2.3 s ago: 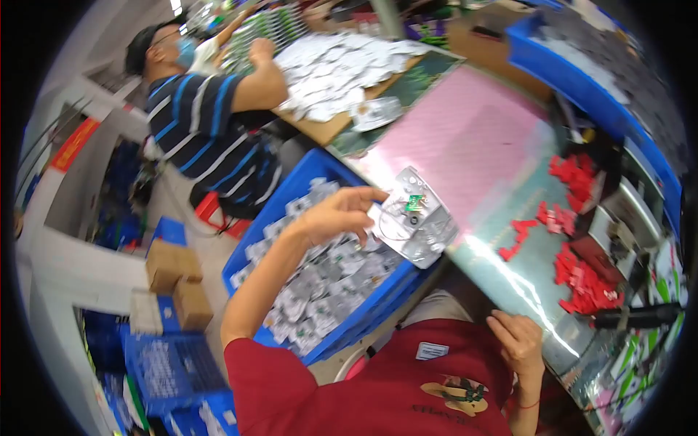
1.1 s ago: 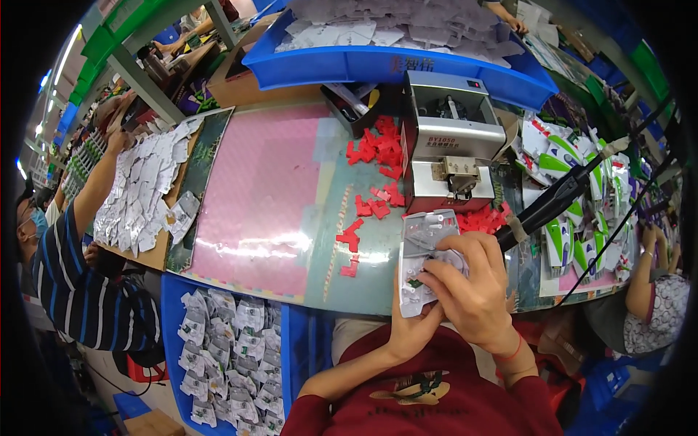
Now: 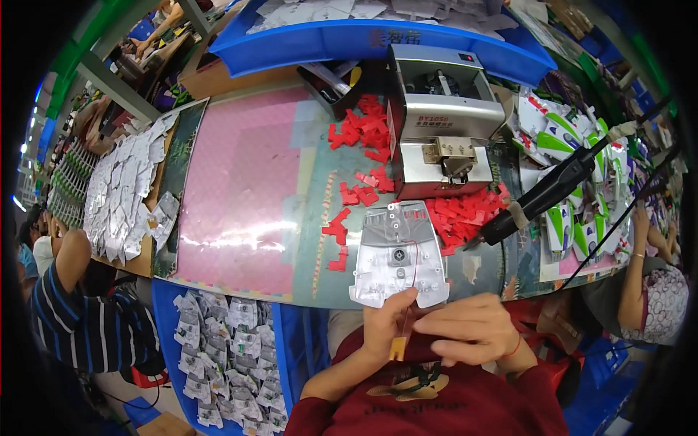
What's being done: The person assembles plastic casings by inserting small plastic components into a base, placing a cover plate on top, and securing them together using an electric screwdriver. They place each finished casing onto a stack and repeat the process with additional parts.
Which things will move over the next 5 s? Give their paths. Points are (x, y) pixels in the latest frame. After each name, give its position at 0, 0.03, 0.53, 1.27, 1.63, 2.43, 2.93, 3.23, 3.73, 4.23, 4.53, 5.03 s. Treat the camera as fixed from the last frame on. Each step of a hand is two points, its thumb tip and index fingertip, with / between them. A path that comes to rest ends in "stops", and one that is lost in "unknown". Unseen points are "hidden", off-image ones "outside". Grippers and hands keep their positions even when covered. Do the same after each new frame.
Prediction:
grey-white plastic casing base: (398, 256) (396, 255) (350, 246) (369, 246) (377, 250) (376, 256) (383, 261) (374, 266) (348, 323) (366, 333) (372, 335) (376, 332)
small red plastic piece: hidden hidden (445, 250) (442, 249) (442, 248) (396, 266) (397, 268) (386, 276) (346, 333) (361, 347) (366, 349) (369, 345)
left hand: (410, 293)/(413, 269) (409, 292)/(413, 266) (367, 281)/(357, 247) (382, 282)/(365, 246) (393, 283)/(370, 255) (397, 288)/(387, 274) (404, 295)/(398, 279) (379, 297)/(371, 281) (332, 333)/(335, 312) (347, 346)/(360, 319) (353, 346)/(366, 321) (357, 343)/(367, 317)
right hand: (435, 350)/(436, 343) (442, 348)/(443, 341) (480, 249)/(474, 237) (459, 264)/(448, 244) (461, 262)/(456, 248) (424, 292)/(414, 274) (425, 296)/(411, 278) (407, 307)/(398, 292) (404, 257)/(397, 249) (347, 263)/(341, 257) (341, 229)/(341, 217) (376, 236)/(376, 229)

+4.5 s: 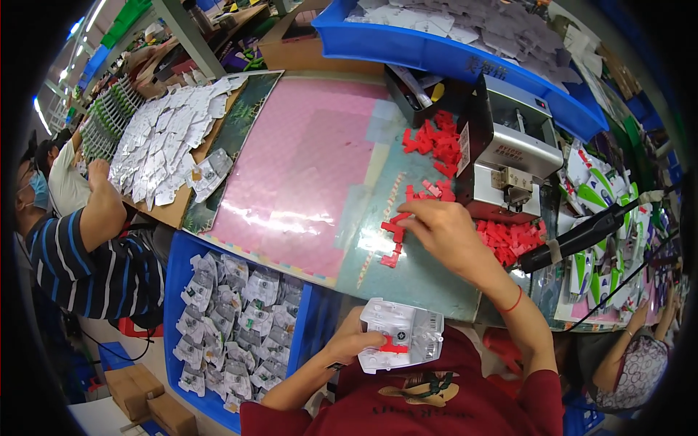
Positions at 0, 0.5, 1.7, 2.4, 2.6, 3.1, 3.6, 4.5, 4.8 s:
grey-white plastic casing base: (401, 335) (406, 332) (450, 339) (450, 312) (455, 290) (452, 283) (440, 264) (468, 311) (469, 320)
small red plastic piece: (393, 348) (397, 344) (442, 345) (441, 318) (445, 303) (443, 296) (432, 280) (462, 325) (462, 335)
small red plastic piece: (394, 229) hidden (459, 319) (451, 298) (448, 275) (445, 270) (429, 256) (464, 297) (466, 306)
white cover plate: hidden hidden hidden hidden hidden hidden hidden (370, 160) (387, 171)
left hand: (382, 342)/(397, 321) (386, 340)/(400, 317) (432, 340)/(448, 310) (433, 304)/(445, 285) (435, 290)/(445, 262) (434, 285)/(442, 262) (419, 269)/(422, 246) (449, 313)/(463, 290) (452, 324)/(465, 298)
right hand: (404, 228)/(405, 216) (432, 242)/(434, 236) (456, 316)/(452, 310) (455, 290)/(445, 281) (482, 233)/(464, 218) (527, 42)/(515, 16) (480, 6)/outside (408, 163)/(389, 147) (397, 220)/(382, 203)

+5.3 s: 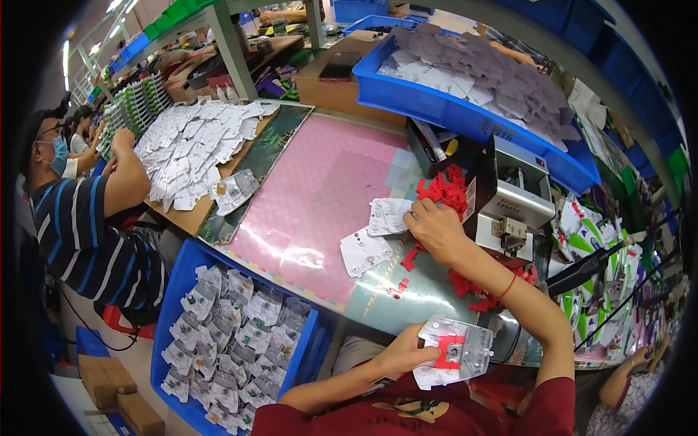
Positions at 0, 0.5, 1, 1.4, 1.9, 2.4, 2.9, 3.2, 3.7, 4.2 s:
grey-white plastic casing base: (453, 352) (437, 326) (451, 327) (466, 328) (476, 329) (475, 331) (467, 333) (459, 320) (461, 325) (453, 321)
small red plastic piece: (447, 364) (434, 336) (453, 338) (471, 340) (480, 341) (478, 343) (465, 341) (443, 331) (444, 337) hidden
small red plastic piece: (450, 341) (433, 311) (455, 315) (470, 315) (481, 316) (481, 318) (468, 321) (445, 314) (445, 322) hidden
white cover plate: (410, 216) (479, 283) (484, 325) (497, 324) (507, 329) (505, 330) (491, 332) (476, 324) (476, 325) (462, 326)
left hand: (438, 356)/(454, 335) (423, 327)/(435, 306) (449, 328)/(459, 311) (466, 329)/(477, 309) (476, 328)/(484, 315) (475, 332)/(486, 313) (463, 333)/(471, 317) (449, 326)/(440, 297) (448, 334)/(441, 303) (436, 338)/(437, 312)
right hand: (422, 234)/(416, 223) (499, 267)/(490, 251) (499, 302)/(487, 294) (516, 325)/(517, 308) (520, 330)/(523, 318) (519, 333)/(523, 321) (499, 355)/(504, 310) (474, 360)/(494, 301) (471, 359)/(488, 308) (465, 351)/(487, 306)

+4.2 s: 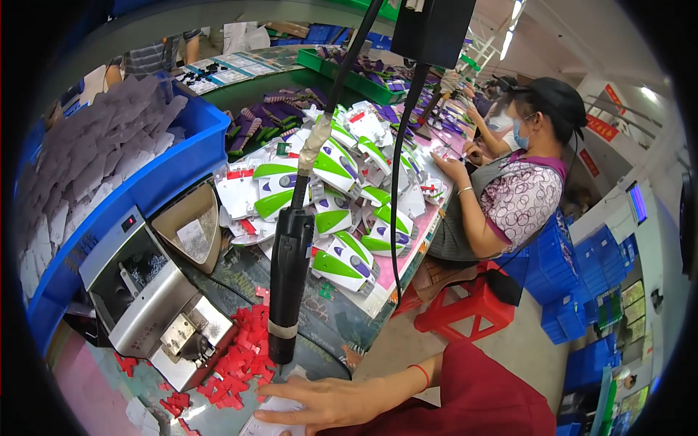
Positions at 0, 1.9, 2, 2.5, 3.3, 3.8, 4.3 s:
grey-white plastic casing base: (267, 427) hidden hidden (254, 404) (252, 419) (252, 428) (237, 424)
white cover plate: (278, 417) hidden hidden (261, 395) (260, 410) (251, 403) (234, 402)
black electric screwdriver: (288, 283) (288, 283) (288, 283) (288, 283) (258, 261) (243, 237) (188, 280)
left hand: outside/(256, 419) (299, 408)/(274, 387) (263, 405)/(249, 390) (266, 433)/(248, 421) (268, 407)/(253, 390) (257, 423)/(235, 406) (244, 420)/(222, 405)
right hand: (309, 433)/(258, 416) (348, 371)/(341, 369) (371, 329)/(353, 338) (289, 325)/(293, 272) (258, 311)/(250, 268) (210, 349)/(204, 329) (177, 350)/(169, 338)

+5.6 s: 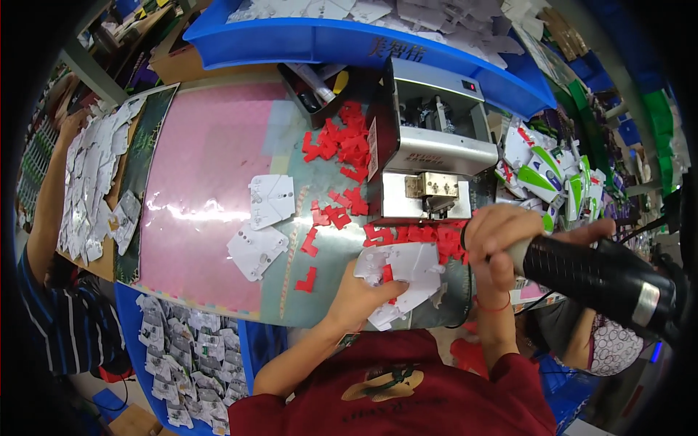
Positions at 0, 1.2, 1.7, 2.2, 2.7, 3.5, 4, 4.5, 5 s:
grey-white plastic casing base: (390, 283) (405, 292) (389, 277) (393, 273) (394, 274) (423, 312) (568, 299) (593, 233) hidden
white cover plate: (414, 272) (424, 283) (410, 266) (418, 262) (417, 260) (443, 327) (566, 298) hidden hidden
black electric screwdriver: (589, 275) (555, 288) (563, 182) (552, 289) (546, 292) (522, 228) stops
left hand: (405, 288)/(406, 266) (422, 306)/(423, 278) (405, 282)/(403, 257) (412, 276)/(410, 258) (412, 283)/(403, 257) (430, 327)/(455, 296) (457, 337)/(475, 287) (434, 318)/(447, 287) (360, 315)/(377, 286)
right hand: (486, 263)/(489, 253) (442, 320)/(516, 262) (457, 215)/(464, 209) (454, 332)/(461, 314) (453, 326)/(457, 307) (486, 313)/(490, 274) (594, 300)/(587, 289) (605, 234)/(616, 226) (530, 312)/(529, 309)

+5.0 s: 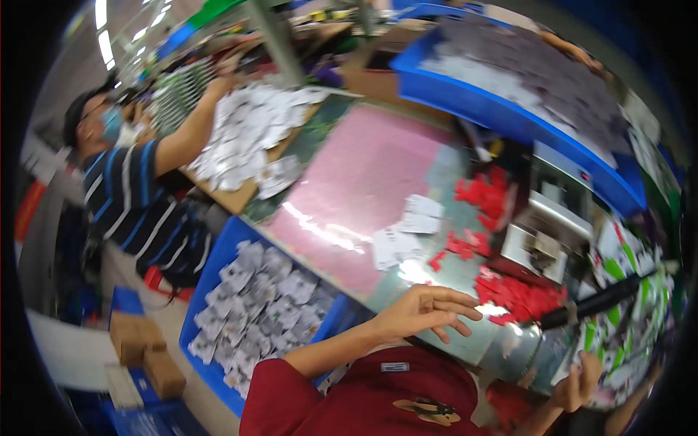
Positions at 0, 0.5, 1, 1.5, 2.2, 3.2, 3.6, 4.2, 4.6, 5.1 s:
grey-white plastic casing base: hidden hidden hidden (278, 266) (292, 292) (481, 319) (485, 296) (481, 307) (460, 297) (446, 286)
left hand: (455, 318)/(473, 305) (254, 203)/(258, 204) (252, 207)/(252, 206) (276, 287)/(271, 284) (264, 293)/(263, 292) (465, 333)/(478, 320) (466, 314)/(477, 303) (469, 333)/(475, 317) (450, 330)/(453, 307) (443, 316)/(447, 287)
right hand: (575, 376)/(576, 369) (489, 339)/(475, 333) (471, 348)/(456, 342) (458, 351)/(442, 344) (453, 357)/(437, 353) (515, 305)/(524, 274) (482, 355)/(478, 345) (459, 374)/(460, 370) (457, 373)/(458, 369) (505, 343)/(503, 328)

